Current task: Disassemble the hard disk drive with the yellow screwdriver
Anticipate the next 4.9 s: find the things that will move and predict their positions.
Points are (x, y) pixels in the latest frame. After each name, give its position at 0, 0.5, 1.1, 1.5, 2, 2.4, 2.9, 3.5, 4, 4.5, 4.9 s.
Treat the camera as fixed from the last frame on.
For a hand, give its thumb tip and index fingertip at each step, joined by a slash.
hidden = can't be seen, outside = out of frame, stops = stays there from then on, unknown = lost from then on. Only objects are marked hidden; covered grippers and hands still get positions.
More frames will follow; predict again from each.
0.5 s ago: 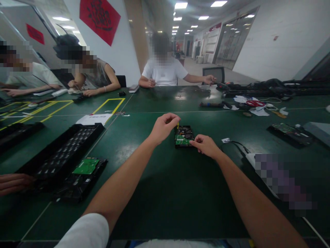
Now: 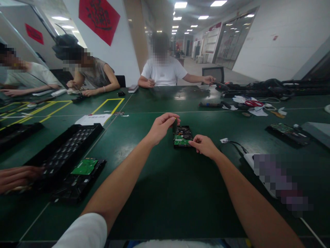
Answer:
left hand: (175, 118)/(179, 118) (180, 119)/(183, 119) (181, 121)/(185, 120) (181, 121)/(184, 120) (180, 125)/(181, 119) (176, 123)/(180, 117) (180, 122)/(181, 119) stops
right hand: (189, 142)/(193, 144) (199, 137)/(200, 137) (200, 139)/(200, 141) (199, 139)/(199, 140) (199, 139)/(199, 140) (200, 139)/(198, 140) (189, 139)/(192, 135) (189, 140)/(191, 141) (189, 139)/(188, 140) (184, 146)/(182, 142) (185, 146)/(183, 142)

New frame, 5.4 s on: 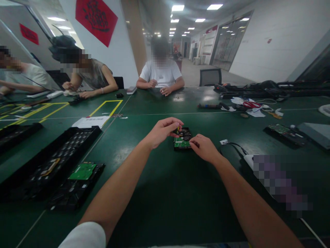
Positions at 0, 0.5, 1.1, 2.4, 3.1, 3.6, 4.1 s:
left hand: (180, 124)/(183, 125) (180, 124)/(183, 125) (180, 123)/(183, 126) (181, 124)/(183, 127) (177, 121)/(176, 123) (173, 119)/(176, 122) (179, 121)/(177, 121)
right hand: (191, 143)/(190, 144) (193, 142)/(193, 143) (193, 142)/(192, 143) (193, 141)/(194, 143) (193, 141)/(194, 144) (192, 141)/(193, 139) (192, 141)/(192, 137)

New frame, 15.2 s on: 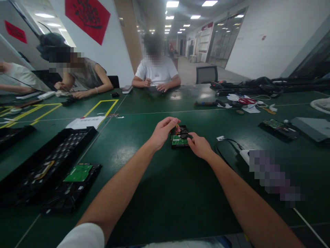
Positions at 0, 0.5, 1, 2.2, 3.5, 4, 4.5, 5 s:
left hand: (177, 119)/(180, 123) (174, 118)/(177, 124) (176, 117)/(176, 125) (170, 115)/(173, 122) (173, 117)/(175, 121) (175, 117)/(175, 125) (177, 118)/(180, 126) (175, 117)/(177, 124)

